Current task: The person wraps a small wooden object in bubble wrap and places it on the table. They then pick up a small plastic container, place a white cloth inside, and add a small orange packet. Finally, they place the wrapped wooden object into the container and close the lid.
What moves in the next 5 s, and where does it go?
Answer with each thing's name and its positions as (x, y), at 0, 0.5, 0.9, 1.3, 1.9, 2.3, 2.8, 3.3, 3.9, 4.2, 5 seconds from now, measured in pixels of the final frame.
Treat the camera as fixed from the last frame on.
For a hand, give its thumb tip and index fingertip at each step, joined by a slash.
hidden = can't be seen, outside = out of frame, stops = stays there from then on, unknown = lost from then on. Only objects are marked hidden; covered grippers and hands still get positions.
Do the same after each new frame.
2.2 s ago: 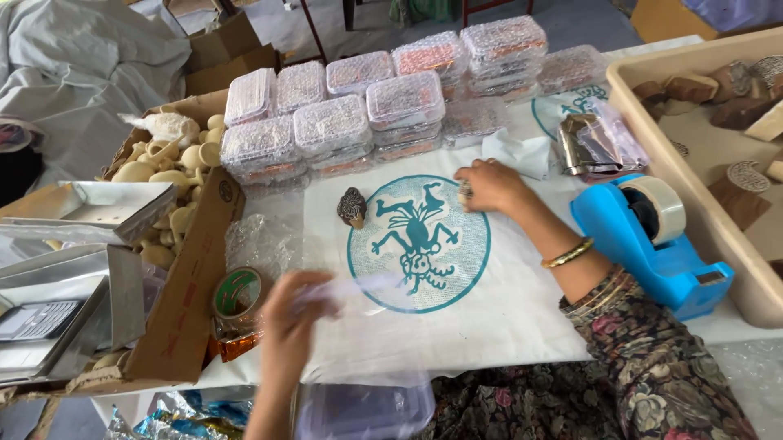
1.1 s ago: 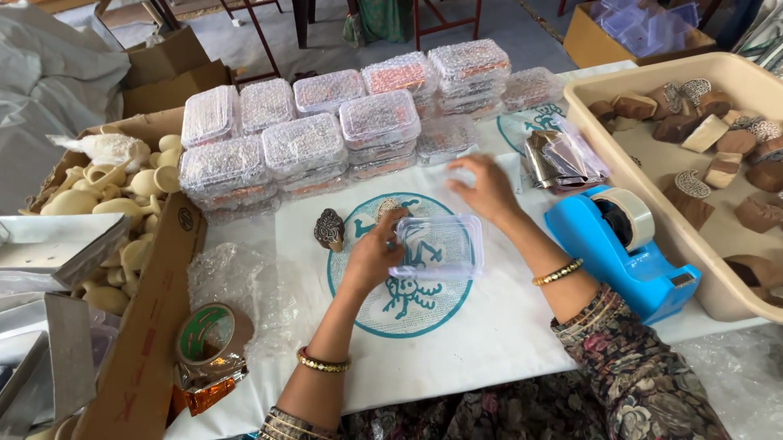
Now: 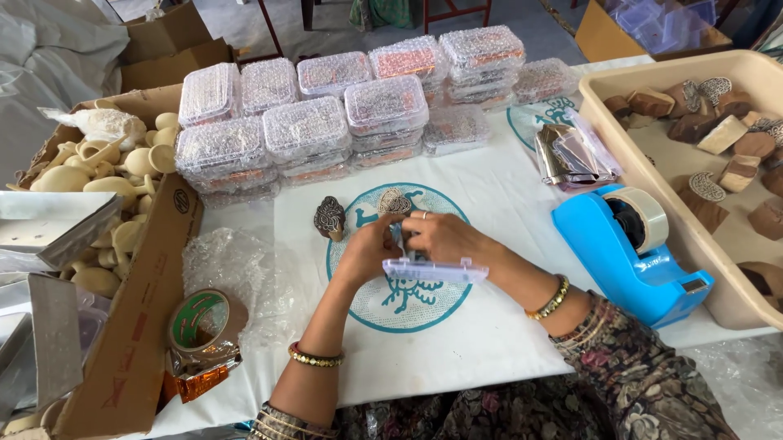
clear plastic hinged container: (434, 259) (436, 258) (432, 261) (434, 259) (434, 264) (439, 269) (431, 271) (433, 273) (440, 271) (441, 254) (420, 225)
small white cloth: (414, 240) (421, 234) (421, 238) (423, 243) (413, 241) (413, 242) (413, 245) (405, 261) (442, 206) (447, 186) (449, 169)
left hand: (396, 251)/(401, 215) (397, 247)/(403, 218) (395, 245)/(404, 216) (395, 243)/(403, 218) (399, 245)/(406, 218) (402, 241)/(408, 219) (399, 234)/(407, 223) (399, 234)/(404, 223) (429, 252)/(424, 233) (401, 231)/(406, 217) (387, 217)/(375, 185)
right hand: (421, 246)/(413, 246) (447, 251)/(437, 249) (411, 254)/(411, 247) (445, 244)/(438, 242) (426, 238)/(421, 237) (420, 267)/(420, 262) (447, 243)/(443, 245) (421, 271)/(410, 264) (455, 201)/(443, 193) (463, 192)/(445, 179) (452, 196)/(438, 167)

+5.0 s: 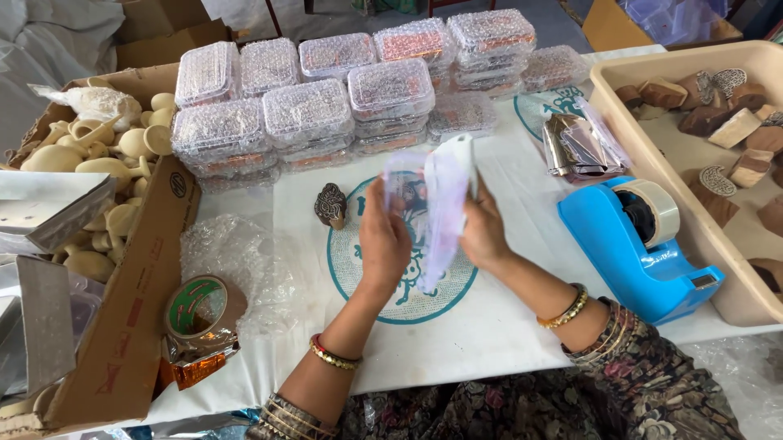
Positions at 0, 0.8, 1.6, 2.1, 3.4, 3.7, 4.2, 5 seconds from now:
clear plastic hinged container: (422, 218) (379, 191) (396, 172) (353, 181) (449, 252) (449, 256) (449, 257) (444, 252)
small white cloth: (455, 161) (436, 195) (457, 174) (401, 231) (406, 211) (429, 193) (429, 194) (436, 182)
left hand: (388, 209)/(377, 176) (362, 197)/(338, 189) (383, 203)/(362, 180) (335, 188)/(340, 173) (434, 248)/(432, 229) (439, 247)/(434, 212) (433, 250)/(431, 223) (433, 246)/(429, 217)
right hand: (455, 189)/(441, 159) (426, 219)/(432, 173) (448, 194)/(456, 157) (408, 245)/(409, 204) (426, 233)/(417, 222) (444, 210)/(436, 197) (444, 211)/(436, 201) (450, 202)/(439, 190)

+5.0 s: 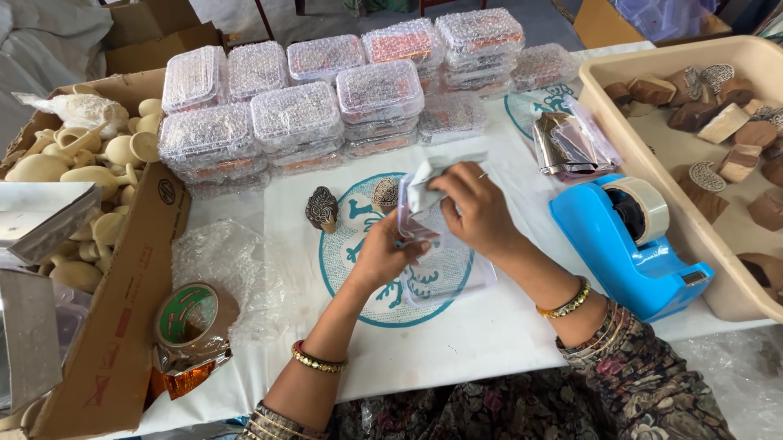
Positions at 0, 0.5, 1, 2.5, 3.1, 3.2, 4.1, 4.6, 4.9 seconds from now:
clear plastic hinged container: (438, 251) (431, 259) (416, 247) (410, 214) (423, 224) (423, 224) (419, 200) (431, 246) (426, 244)
small white cloth: (428, 181) (412, 198) (407, 224) (445, 162) hidden hidden (464, 157) (444, 185) (444, 188)
left hand: (427, 245)/(423, 216) (418, 240)/(419, 219) (394, 244)/(393, 199) (380, 214)/(379, 187) (402, 220)/(383, 196) (401, 218)/(380, 194) (382, 217)/(379, 178) (399, 244)/(404, 213) (404, 243)/(403, 212)
right hand: (443, 201)/(431, 189) (432, 213)/(424, 201) (431, 236)/(410, 229) (462, 184)/(453, 164) (424, 230)/(411, 211) (420, 234)/(405, 217) (467, 192)/(458, 165) (471, 198)/(448, 171) (470, 199)/(442, 176)

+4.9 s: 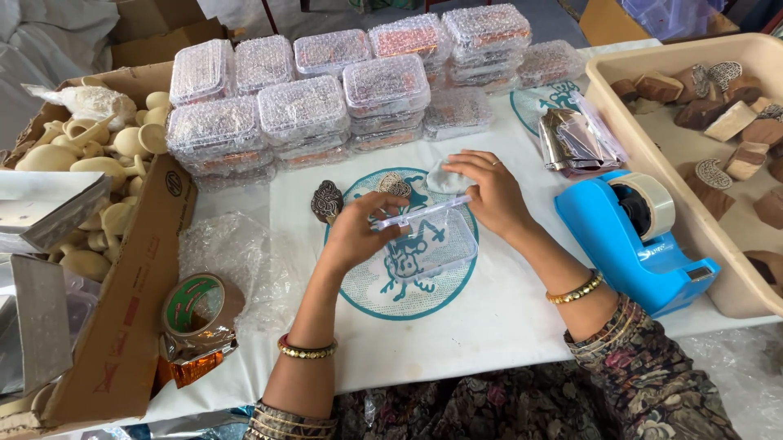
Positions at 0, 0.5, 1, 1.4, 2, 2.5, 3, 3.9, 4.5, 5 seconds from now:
clear plastic hinged container: (428, 236) (414, 230) (412, 222) (417, 228) (411, 219) stops
small white cloth: (447, 180) (460, 166) stops
orange and silver foil sheet: (198, 361) (198, 361) (198, 361) (198, 361) (207, 343) (201, 342) (211, 336) (185, 338) (349, 224) (412, 198)
left hand: (406, 234)/(405, 203) (394, 200)/(387, 191) (382, 206)/(376, 184) (374, 244)/(355, 192) (187, 359)/(180, 349) (185, 358)/(185, 339) (193, 349)/(190, 340) (155, 362)/(153, 364) (348, 237)/(324, 200) (403, 199)/(410, 178)
right hand: (473, 191)/(445, 168) (470, 181)/(462, 168) (407, 294)/(392, 256) (408, 293)/(398, 260) (393, 283)/(389, 288) (254, 328)/(238, 337) (218, 308)/(184, 305) (228, 323)/(175, 308) (374, 249)/(365, 213) (428, 209)/(442, 196)

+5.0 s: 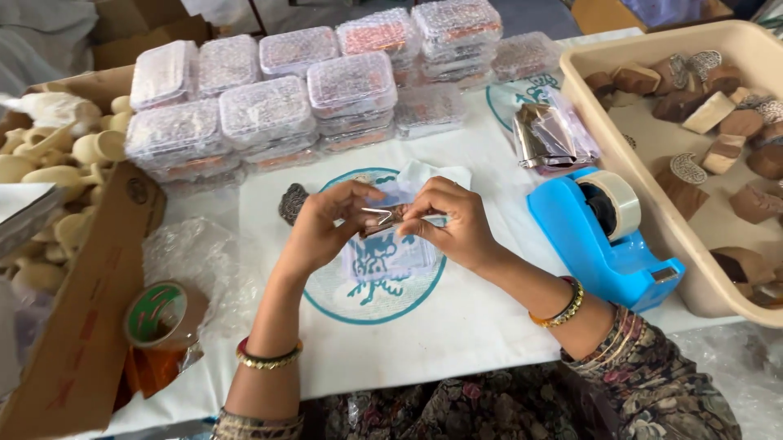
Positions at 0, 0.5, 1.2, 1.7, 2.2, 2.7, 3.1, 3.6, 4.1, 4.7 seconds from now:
orange and silver foil sheet: (385, 218) (390, 240) (379, 224) (381, 227) (377, 226) (385, 233) (404, 223) (397, 218) (373, 216) (383, 218)
left hand: (374, 221)/(380, 199) (380, 236)/(383, 213) (359, 215)/(361, 200) (360, 222)/(353, 189) (352, 206)/(332, 195) (356, 208)/(338, 205) (374, 224)/(369, 216) (372, 219)/(372, 217) (358, 215)/(358, 203) (367, 210)/(370, 197)
right hand: (398, 232)/(412, 218) (411, 213)/(409, 210) (397, 238)/(401, 179) (407, 226)/(422, 211) (417, 216)/(426, 210) (424, 216)/(432, 214) (439, 203)/(447, 194) (432, 211)/(439, 207) (413, 228)/(435, 212) (414, 220)/(406, 209)

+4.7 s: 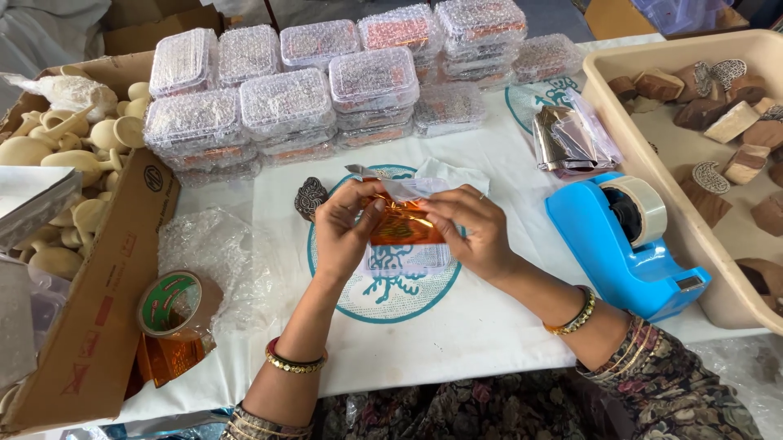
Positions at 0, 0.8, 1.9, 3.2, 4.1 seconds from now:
clear plastic hinged container: (407, 251) (407, 251) (407, 251) (400, 230) (405, 228)
orange and silver foil sheet: (399, 211) (416, 210) (411, 224) (399, 233) (408, 245)
left hand: (383, 203)/(386, 190) (385, 208)/(377, 198) (391, 227)/(391, 205) (354, 229)/(377, 225) (391, 252)/(399, 228)
right hand: (430, 215)/(423, 204) (447, 205)/(447, 188) (430, 216)/(434, 209) (436, 237)/(425, 239) (439, 242)/(427, 247)

